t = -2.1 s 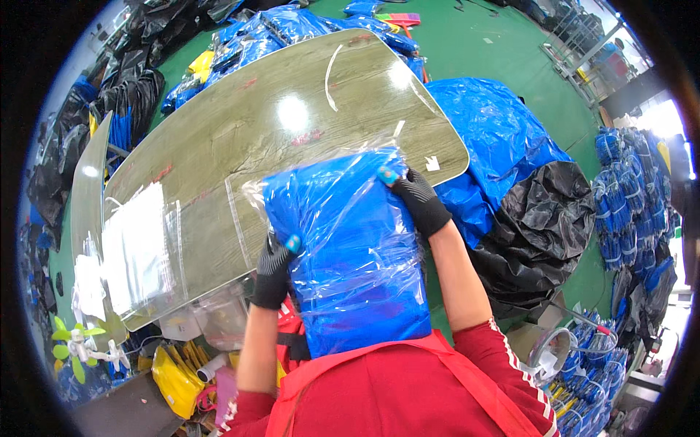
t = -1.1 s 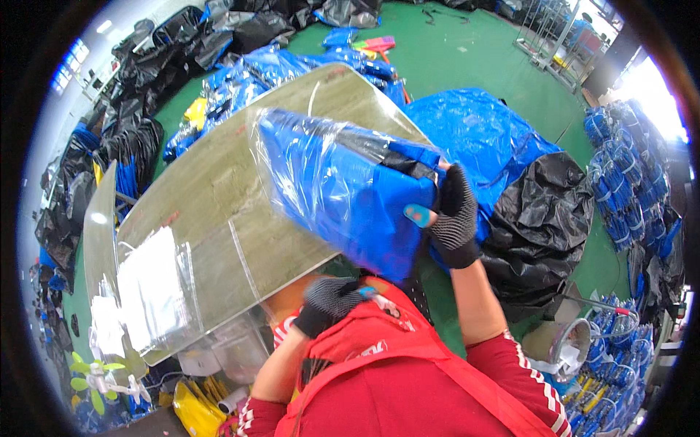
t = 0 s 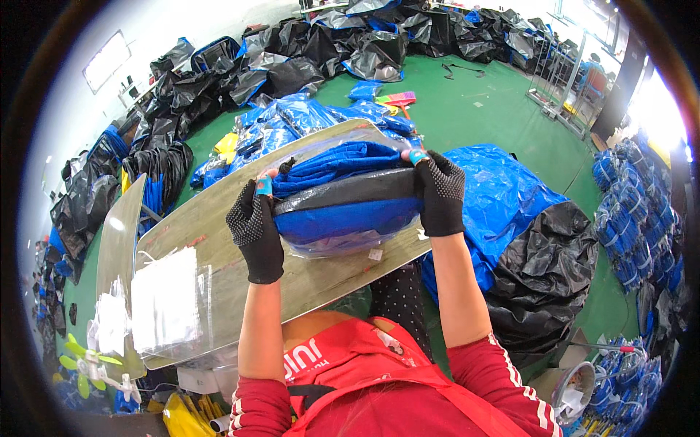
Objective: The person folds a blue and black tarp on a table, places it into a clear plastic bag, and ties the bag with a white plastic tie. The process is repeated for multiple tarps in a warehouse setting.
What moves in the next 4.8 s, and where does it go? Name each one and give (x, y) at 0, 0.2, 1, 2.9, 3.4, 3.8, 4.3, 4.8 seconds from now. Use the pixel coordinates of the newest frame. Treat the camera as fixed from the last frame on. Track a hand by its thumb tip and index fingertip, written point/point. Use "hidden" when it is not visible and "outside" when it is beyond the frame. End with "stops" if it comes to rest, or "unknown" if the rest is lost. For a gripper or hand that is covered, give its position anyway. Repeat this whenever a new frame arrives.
folded blue and black tarp in clear plastic bag: (345, 199) (334, 181) (357, 287) (351, 277) (351, 275) (350, 275) (352, 277) (345, 274)
left hand: (259, 182)/(270, 174) (239, 138)/(249, 126) (289, 213)/(302, 216) (284, 209)/(297, 207) stops
right hand: (415, 152)/(405, 149) (420, 105)/(414, 97) (364, 182)/(365, 176) (316, 203)/(310, 195) (314, 202)/(312, 197) (310, 199)/(300, 194) (298, 157)/(296, 154) (304, 216)/(297, 206)

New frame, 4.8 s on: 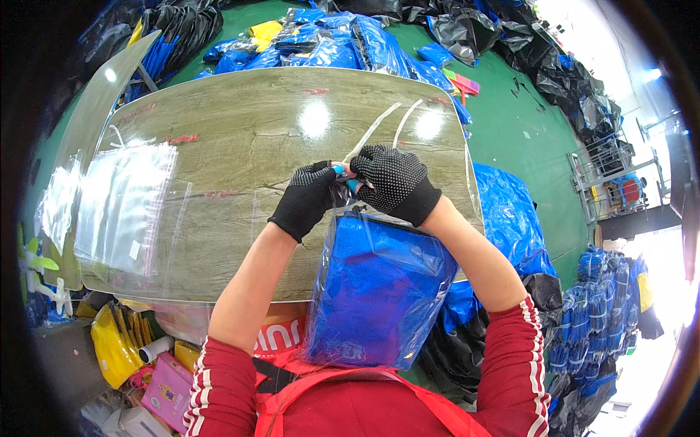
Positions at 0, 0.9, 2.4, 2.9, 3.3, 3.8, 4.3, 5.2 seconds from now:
right hand: (358, 189)/(353, 169) (440, 188)/(442, 185) (400, 186)/(388, 173) (380, 190)/(370, 182) (409, 167)/(404, 159) (409, 157)/(408, 156) (474, 196)/(475, 195) (400, 180)/(406, 181)

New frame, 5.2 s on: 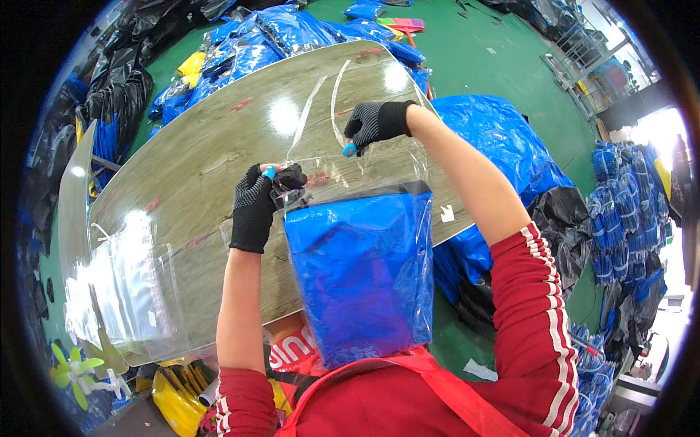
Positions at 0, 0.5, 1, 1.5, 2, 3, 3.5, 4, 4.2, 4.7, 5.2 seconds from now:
folded blue and black tarp in clear plastic bag: (363, 273) (362, 273) (360, 271) (364, 272) (368, 260) (377, 247) (379, 246) (386, 264) (385, 267) (390, 256) (381, 271)
left hand: (271, 167)/(284, 169) (269, 164)/(284, 167) (268, 169)/(280, 168) (263, 167)/(280, 166) (298, 173)/(294, 172) (294, 208)/(295, 206) (298, 225)/(308, 219) (354, 202)/(353, 184) (353, 201)/(361, 189) (342, 205)/(336, 178) (370, 204)/(372, 180)
right hand: (349, 154)/(359, 151) (328, 134)/(343, 131) (362, 164)/(358, 166) (370, 163)/(369, 156) (358, 147)/(359, 148) (401, 187)/(391, 171) (391, 189)/(390, 184) (383, 189)/(382, 182) (384, 197)/(380, 193) (429, 206)/(438, 180) (423, 187)/(424, 169)

